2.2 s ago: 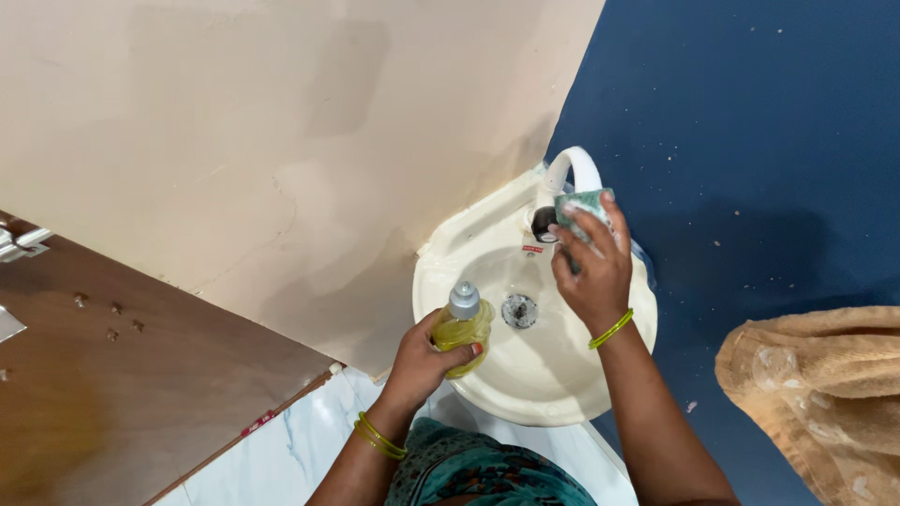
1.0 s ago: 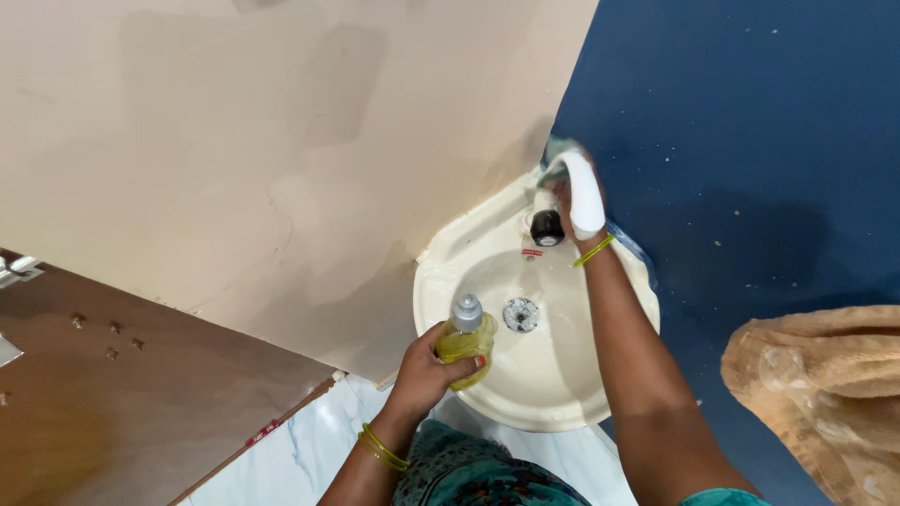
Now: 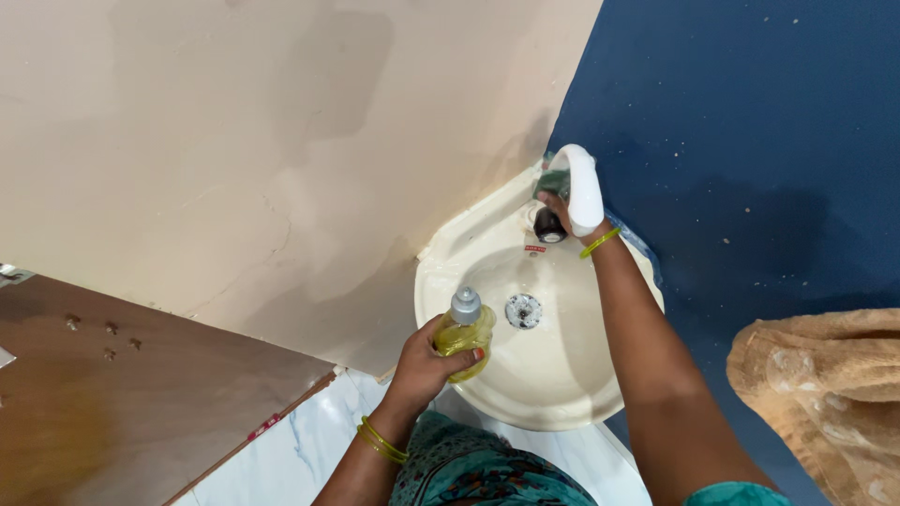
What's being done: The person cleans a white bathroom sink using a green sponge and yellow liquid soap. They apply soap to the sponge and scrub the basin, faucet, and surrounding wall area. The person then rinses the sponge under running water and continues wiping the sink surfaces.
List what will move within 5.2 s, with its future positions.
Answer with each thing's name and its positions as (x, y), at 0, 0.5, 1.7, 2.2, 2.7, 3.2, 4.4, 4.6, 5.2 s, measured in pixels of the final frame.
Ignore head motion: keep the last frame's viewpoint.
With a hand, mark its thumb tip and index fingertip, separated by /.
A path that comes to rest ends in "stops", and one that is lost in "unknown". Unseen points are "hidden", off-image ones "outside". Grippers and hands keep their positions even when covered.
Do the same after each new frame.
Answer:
green sponge: (554, 181) (563, 229) (551, 216) (551, 241) (582, 244) (557, 219) (520, 252) (527, 266) (544, 247)
right hand: (540, 192)/(554, 156) (570, 222)/(580, 200) (535, 209)/(547, 204) (561, 207)/(541, 213) (572, 228)/(603, 228) (537, 217)/(562, 203) (533, 240)/(531, 235) (529, 254)/(527, 263) (560, 216)/(549, 215)

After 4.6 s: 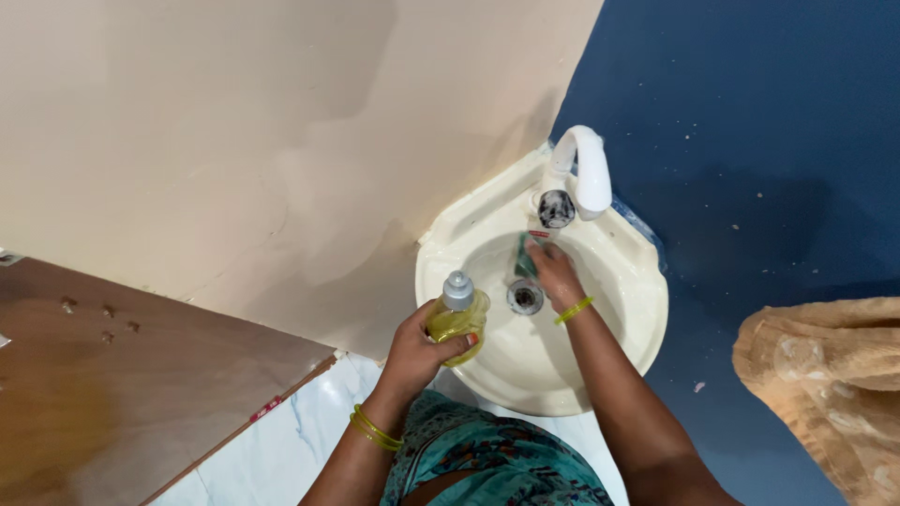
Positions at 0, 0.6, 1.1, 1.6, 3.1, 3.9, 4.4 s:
green sponge: (527, 254) (545, 235) (560, 200) (617, 200) hidden (617, 217) (621, 215)
right hand: (530, 242)/(527, 251) (562, 204)/(550, 202) (535, 217)/(569, 186) (609, 223)/(607, 209) (620, 237)/(595, 220) (621, 253)/(602, 238) (626, 252)/(606, 233)

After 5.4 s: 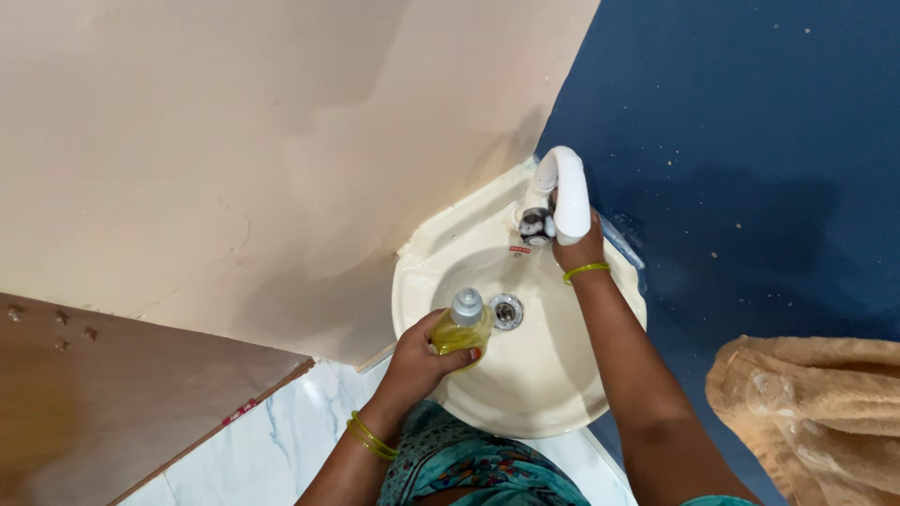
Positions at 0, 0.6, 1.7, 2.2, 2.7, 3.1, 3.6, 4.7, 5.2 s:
yellow liquid soap bottle: (463, 327) (469, 329) (471, 329) (472, 330) (474, 329) (480, 330) (490, 329) (478, 326) (476, 330)
left hand: (477, 353)/(471, 318) (485, 356)/(481, 321) (484, 357)/(474, 322) (486, 357)/(478, 323) (491, 359)/(485, 326) (496, 362)/(490, 325) (504, 362)/(498, 330) (494, 356)/(486, 322) (492, 360)/(483, 324)
right hand: (561, 226)/(553, 194) (567, 229)/(555, 210) (578, 236)/(569, 217) (620, 281)/(604, 259) (609, 277)/(589, 255) (555, 215)/(554, 202) (563, 225)/(565, 204) (613, 276)/(596, 256) (623, 285)/(600, 259)

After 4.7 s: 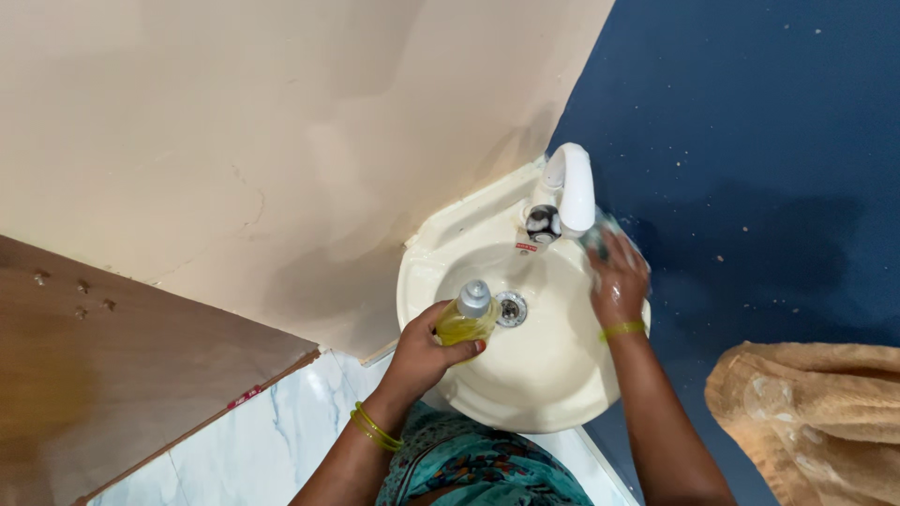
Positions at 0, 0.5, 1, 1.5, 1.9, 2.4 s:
yellow liquid soap bottle: (467, 318) (465, 322) (441, 317) (400, 321) (401, 324) (424, 317)
green sponge: (600, 236) (598, 241) (564, 273) (450, 220) (526, 180) (521, 181)
left hand: (482, 348)/(475, 314) (480, 351)/(472, 316) (456, 341)/(447, 304) (419, 343)/(410, 308) (419, 345)/(412, 309) (441, 344)/(433, 307)
right hand: (604, 273)/(587, 253) (613, 282)/(592, 256) (581, 296)/(566, 283) (435, 240)/(464, 218) (503, 193)/(530, 182) (498, 196)/(521, 177)

